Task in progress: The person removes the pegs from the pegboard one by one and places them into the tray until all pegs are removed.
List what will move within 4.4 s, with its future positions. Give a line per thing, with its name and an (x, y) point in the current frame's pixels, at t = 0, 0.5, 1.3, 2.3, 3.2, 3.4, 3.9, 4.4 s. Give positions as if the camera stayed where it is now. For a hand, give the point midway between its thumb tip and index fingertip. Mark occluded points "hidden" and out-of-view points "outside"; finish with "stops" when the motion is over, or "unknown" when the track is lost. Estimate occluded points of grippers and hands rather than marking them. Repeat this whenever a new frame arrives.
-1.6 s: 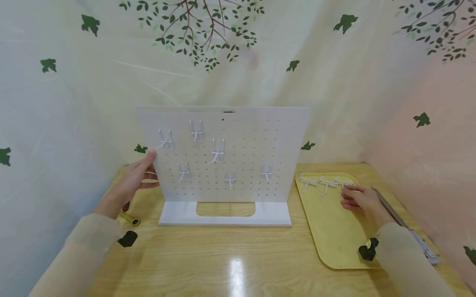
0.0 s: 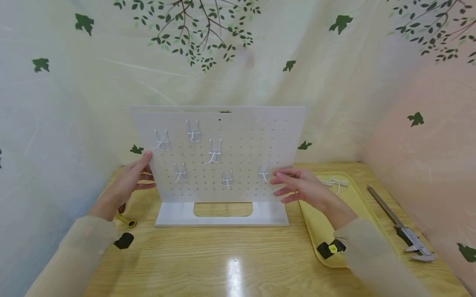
white pegboard hook: (264, 172) (264, 172) (264, 173) (264, 173) (277, 168) (288, 167) (317, 173) (322, 189)
right hand: (276, 175) (262, 178) (260, 178) (259, 178) (271, 177) (281, 175) (313, 182) (318, 196)

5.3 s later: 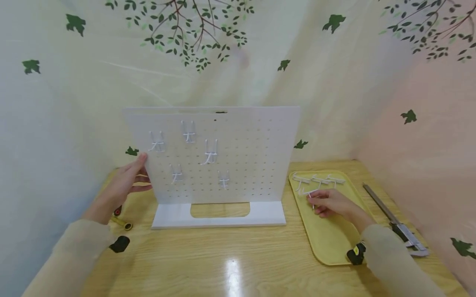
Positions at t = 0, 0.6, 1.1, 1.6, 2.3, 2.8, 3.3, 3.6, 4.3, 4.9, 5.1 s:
right hand: (309, 199) (308, 200) (308, 199) (309, 199) (309, 199) (297, 190) (263, 187) (243, 191) (219, 186) stops

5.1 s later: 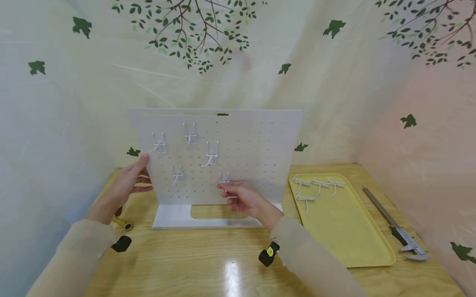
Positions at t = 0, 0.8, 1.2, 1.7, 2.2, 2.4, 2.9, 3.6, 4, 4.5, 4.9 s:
white pegboard hook: (225, 181) (224, 181) (230, 180) (254, 178) (286, 177) (301, 175) (323, 180) (330, 195) (325, 195) stops
right hand: (220, 187) (220, 187) (227, 187) (251, 185) (284, 184) (298, 182) (321, 185) (329, 199) (323, 200) stops

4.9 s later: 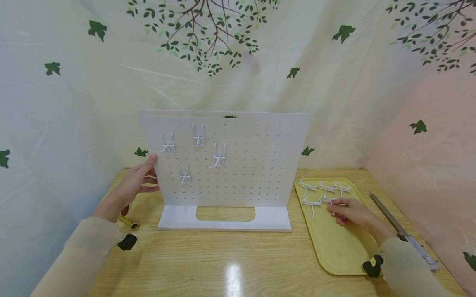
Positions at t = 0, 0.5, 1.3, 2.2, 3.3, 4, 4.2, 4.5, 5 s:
right hand: (329, 206) (329, 206) (330, 210) (300, 184) (224, 164) (214, 162) stops

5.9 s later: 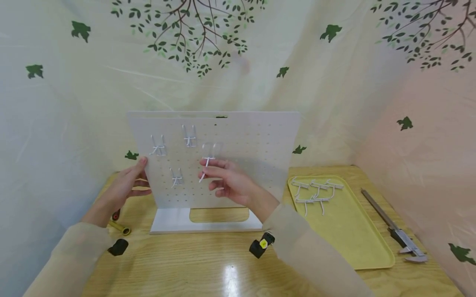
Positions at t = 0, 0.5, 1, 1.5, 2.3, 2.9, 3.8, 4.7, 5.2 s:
long white pegboard hook: (207, 161) (221, 165) (247, 164) (281, 167) (329, 173) (344, 190) (344, 199) stops
right hand: (202, 168) (217, 175) (244, 173) (277, 176) (325, 178) (337, 196) (339, 208) (344, 209) (344, 207)

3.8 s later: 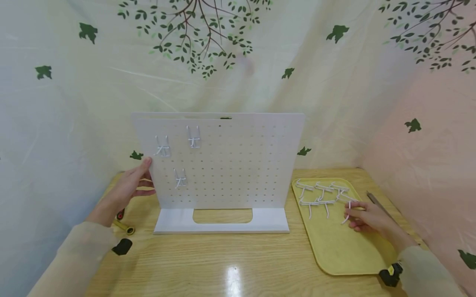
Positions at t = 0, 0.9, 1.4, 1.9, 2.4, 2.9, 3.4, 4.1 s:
right hand: (344, 210) (350, 212) (350, 210) (345, 201) (318, 188) (282, 176) (235, 162) (197, 149)

